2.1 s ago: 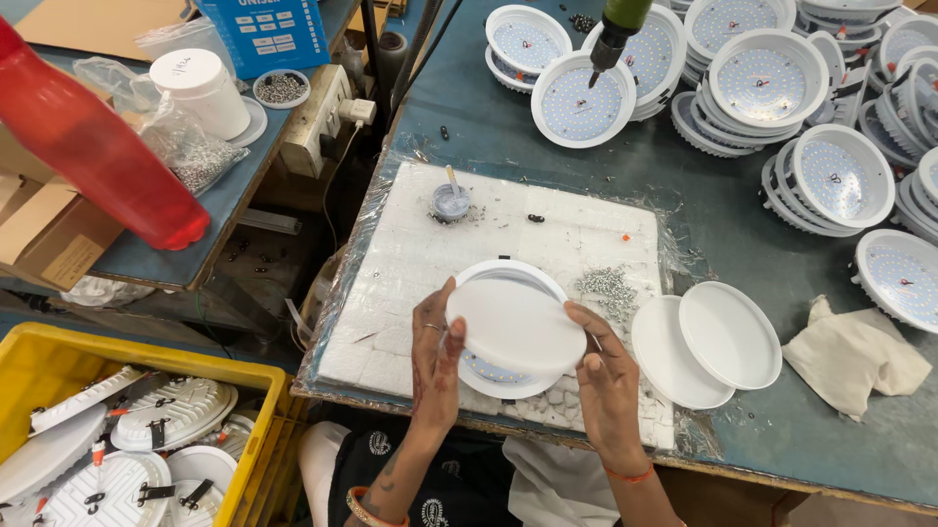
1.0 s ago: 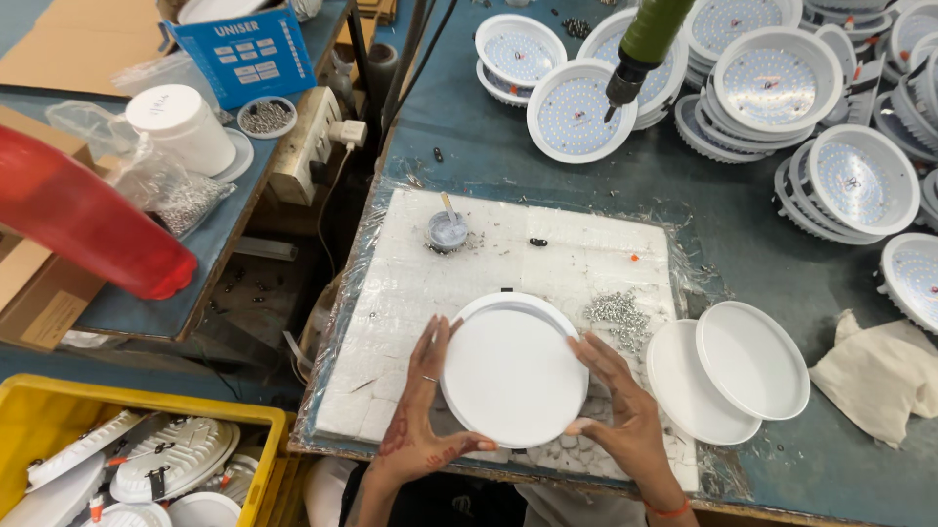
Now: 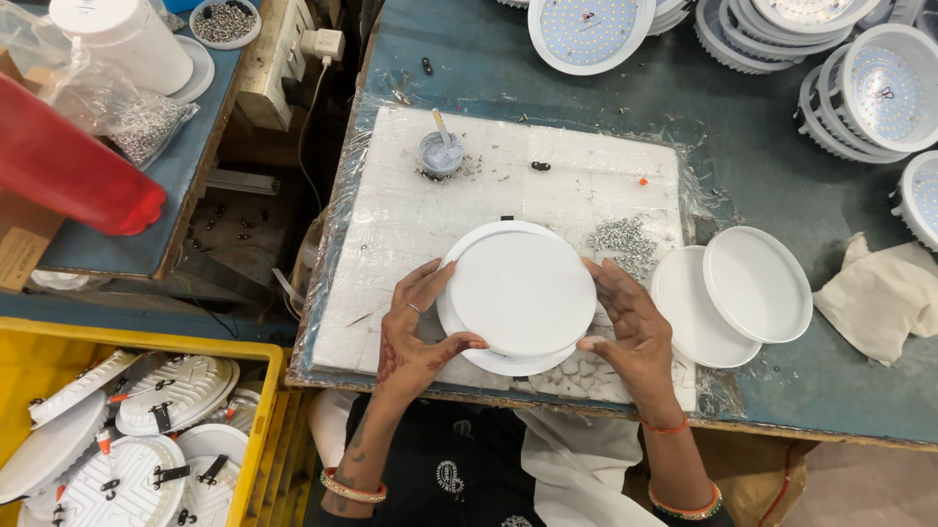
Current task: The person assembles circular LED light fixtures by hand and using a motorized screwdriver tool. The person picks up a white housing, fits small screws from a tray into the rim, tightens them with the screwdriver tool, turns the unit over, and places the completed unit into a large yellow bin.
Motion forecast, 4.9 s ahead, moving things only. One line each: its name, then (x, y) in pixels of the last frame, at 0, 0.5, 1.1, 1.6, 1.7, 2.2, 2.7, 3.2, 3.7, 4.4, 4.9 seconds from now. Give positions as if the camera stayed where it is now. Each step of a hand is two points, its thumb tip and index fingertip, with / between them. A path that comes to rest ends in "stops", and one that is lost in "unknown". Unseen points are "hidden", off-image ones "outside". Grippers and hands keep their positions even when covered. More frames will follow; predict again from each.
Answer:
white LED housing with black clips: (510, 300) (510, 300) (515, 294) (514, 295) (513, 296) (530, 304) (554, 316) (539, 319) (541, 354) (524, 356) (521, 350)
left hand: (489, 352)/(456, 268) (489, 348)/(460, 270) (489, 357)/(471, 283) (493, 354)/(478, 288) (490, 352)/(468, 281) (495, 310)/(463, 265) (561, 349)/(527, 254) (533, 346)/(527, 276) (542, 371)/(553, 305) (523, 390)/(570, 344) (533, 385)/(556, 350)
right hand: (573, 345)/(605, 264) (569, 340)/(604, 264) (567, 350)/(589, 274) (568, 347)/(570, 295) (569, 345)/(579, 289) (573, 312)/(607, 270) (569, 324)/(598, 295) (549, 331)/(559, 268) (568, 381)/(572, 318) (578, 337)/(576, 353) (529, 386)/(548, 333)

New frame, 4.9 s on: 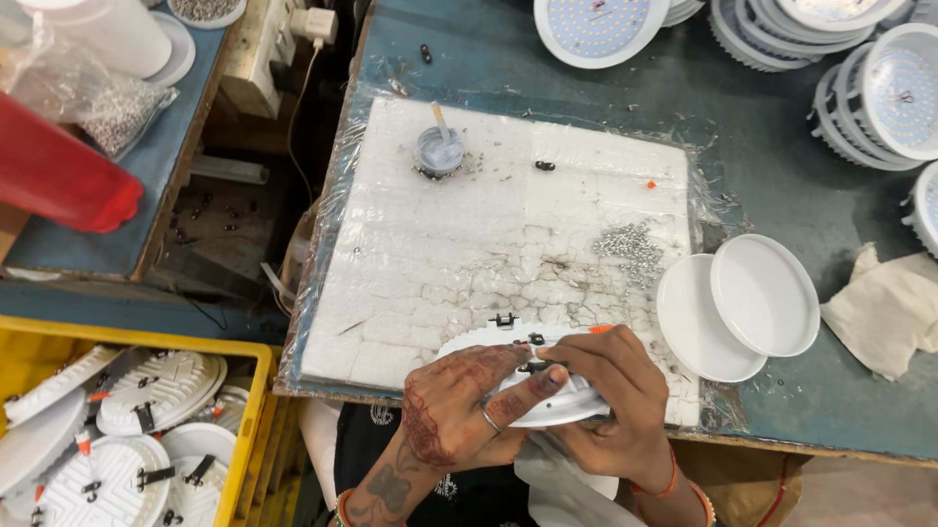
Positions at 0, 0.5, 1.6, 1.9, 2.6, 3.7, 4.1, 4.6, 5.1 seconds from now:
white LED housing with black clips: (525, 373) (524, 377) (535, 361) (542, 355) (543, 328) (536, 314) (540, 314) stops
left hand: (533, 399)/(560, 369) (538, 401)/(562, 380) (532, 391)/(544, 353) (518, 377)/(534, 336) (539, 349)/(543, 304) (534, 336)/(534, 287) (541, 341)/(541, 291) (540, 342)/(544, 299) (537, 342)/(538, 298)
right hand: (529, 403)/(550, 348) (549, 397)/(552, 349) (637, 339)/(616, 316) (640, 293)/(631, 279) (657, 153)/(654, 136) (595, 21)/(593, 1) (573, 46)/(576, 17) (613, 51)/(624, 16) (608, 49)/(615, 24)

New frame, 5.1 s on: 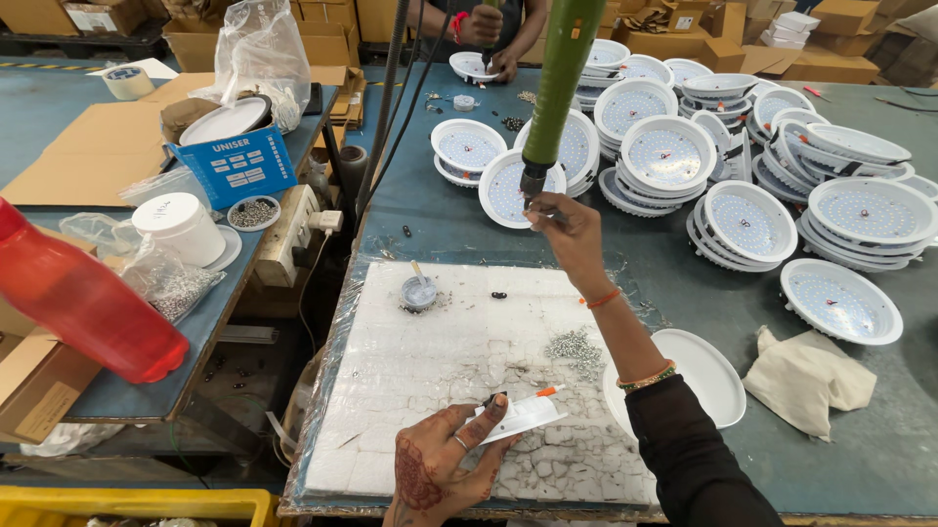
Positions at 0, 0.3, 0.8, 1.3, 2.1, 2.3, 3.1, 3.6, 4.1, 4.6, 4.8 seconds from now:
white LED housing with black clips: (513, 416) (513, 417) (514, 418) (515, 414) (512, 414) (520, 427) (523, 423) (514, 424) (474, 401) (498, 403) (501, 419)
green electric screwdriver: (558, 81) (540, 80) (534, 79) (549, 64) (644, 158) (695, 283) (692, 331) (677, 349) (652, 110) stops
left hand: (512, 441)/(504, 396) (511, 444)/(505, 398) (513, 442)/(509, 399) (517, 439)/(510, 395) (521, 437)/(511, 392) (522, 453)/(518, 412) (532, 446)/(535, 401) (527, 449)/(526, 399) (474, 403)/(379, 349) (436, 414)/(347, 370) (523, 473)/(474, 395)
right hand: (529, 216)/(531, 202) (513, 219)/(514, 206) (503, 220)/(504, 204) (536, 176)/(530, 154) (731, 152)/(597, 191) (811, 273)/(661, 286) (791, 335)/(665, 341) (775, 360)/(635, 351) (601, 330)/(629, 284) (538, 433)/(546, 379) (524, 445)/(515, 381)

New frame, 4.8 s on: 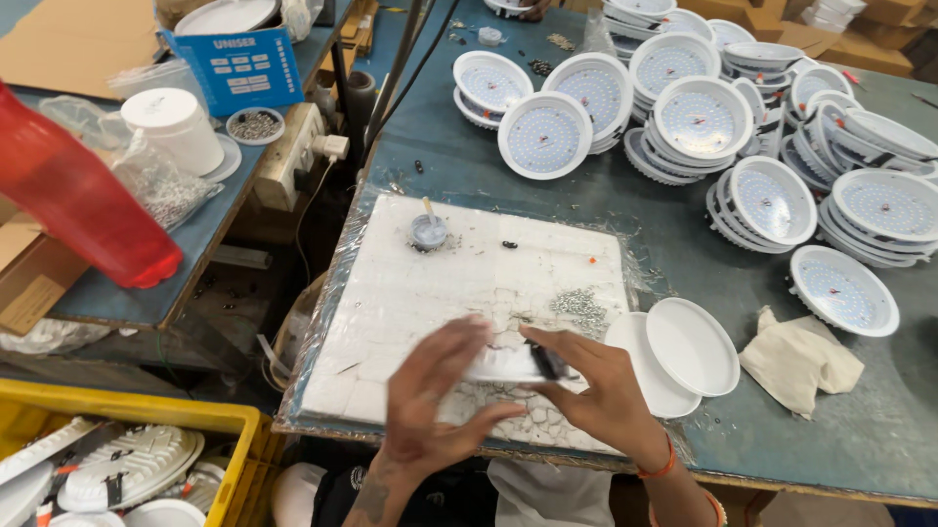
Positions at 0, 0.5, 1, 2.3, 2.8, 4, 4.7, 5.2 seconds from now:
white LED housing with black clips: (506, 363) (503, 378) (487, 385) (465, 393) (468, 392) (499, 361) stops
green electric screwdriver: (722, 53) (722, 53) (722, 53) (722, 53) (722, 53) hidden (644, 72) (593, 64)
left hand: (523, 416)/(485, 336) (520, 408)/(499, 293) (507, 411)/(487, 322) (478, 423)/(464, 366) (468, 423)/(485, 382) (491, 382)/(499, 332) stops
right hand: (524, 391)/(524, 328) (528, 402)/(513, 343) (523, 396)/(506, 359) (488, 388)/(487, 387) (498, 381)/(491, 387) (590, 350)/(576, 343) (582, 207)/(590, 173) (532, 233)/(529, 212)

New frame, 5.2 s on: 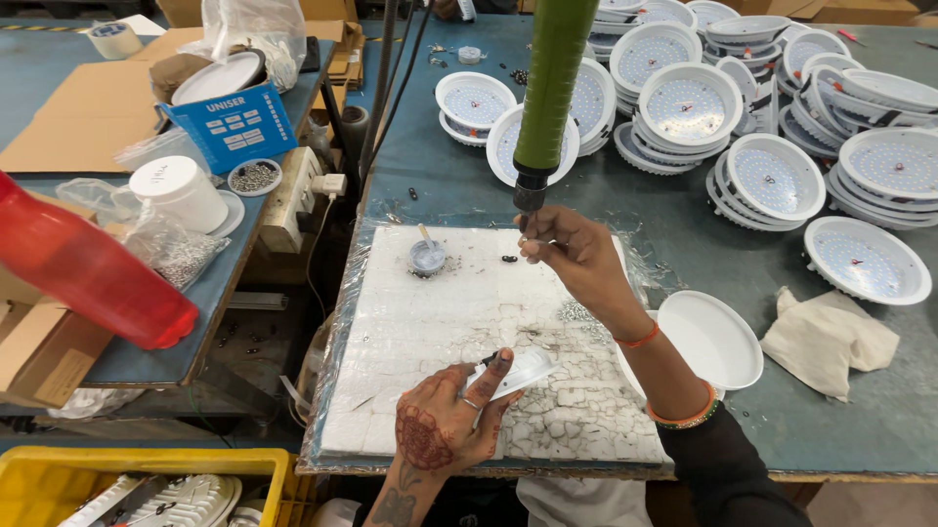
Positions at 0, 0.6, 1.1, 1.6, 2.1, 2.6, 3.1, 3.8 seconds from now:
green electric screwdriver: (553, 81) (600, 90) (589, 89) (585, 86) (613, 87) (613, 72) (572, 36) (705, 233)
left hand: (502, 400)/(506, 352) (505, 398)/(501, 347) (506, 399)/(502, 347) (504, 400)/(508, 352) (506, 402)/(507, 350) (504, 401)/(507, 352) (523, 386)/(519, 338) (518, 404)/(508, 355)
right hand: (526, 248)/(521, 227) (553, 264)/(548, 237) (546, 266)/(542, 243) (541, 268)/(538, 243) (567, 259)/(560, 232) (572, 224)/(574, 206) outside/(569, 6) (838, 236)/(687, 224)

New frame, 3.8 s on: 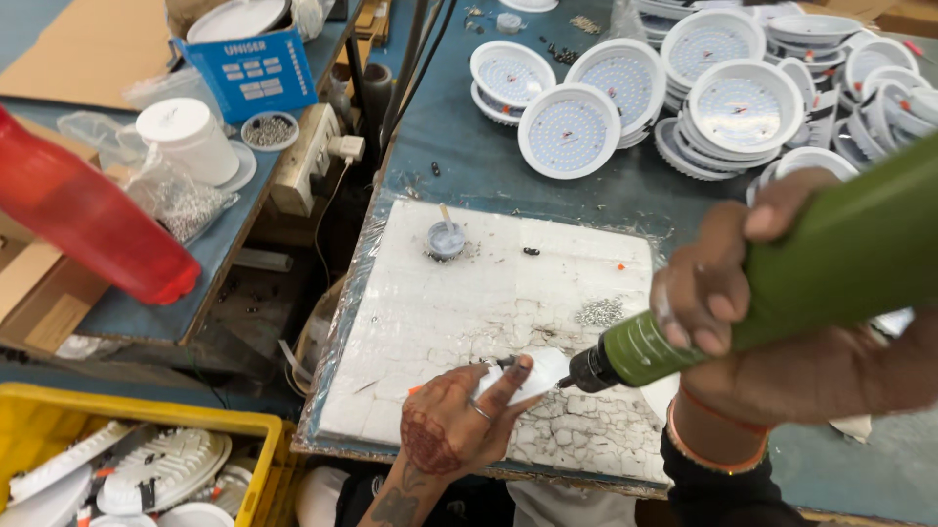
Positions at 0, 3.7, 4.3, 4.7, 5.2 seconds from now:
white LED housing with black clips: (516, 376) outside hidden hidden hidden
green electric screwdriver: (791, 271) hidden (688, 118) stops
left hand: (525, 405)/(523, 355) (270, 384)/(223, 356) (423, 347)/(407, 314) (416, 346)/(405, 321) (417, 344)/(409, 322)

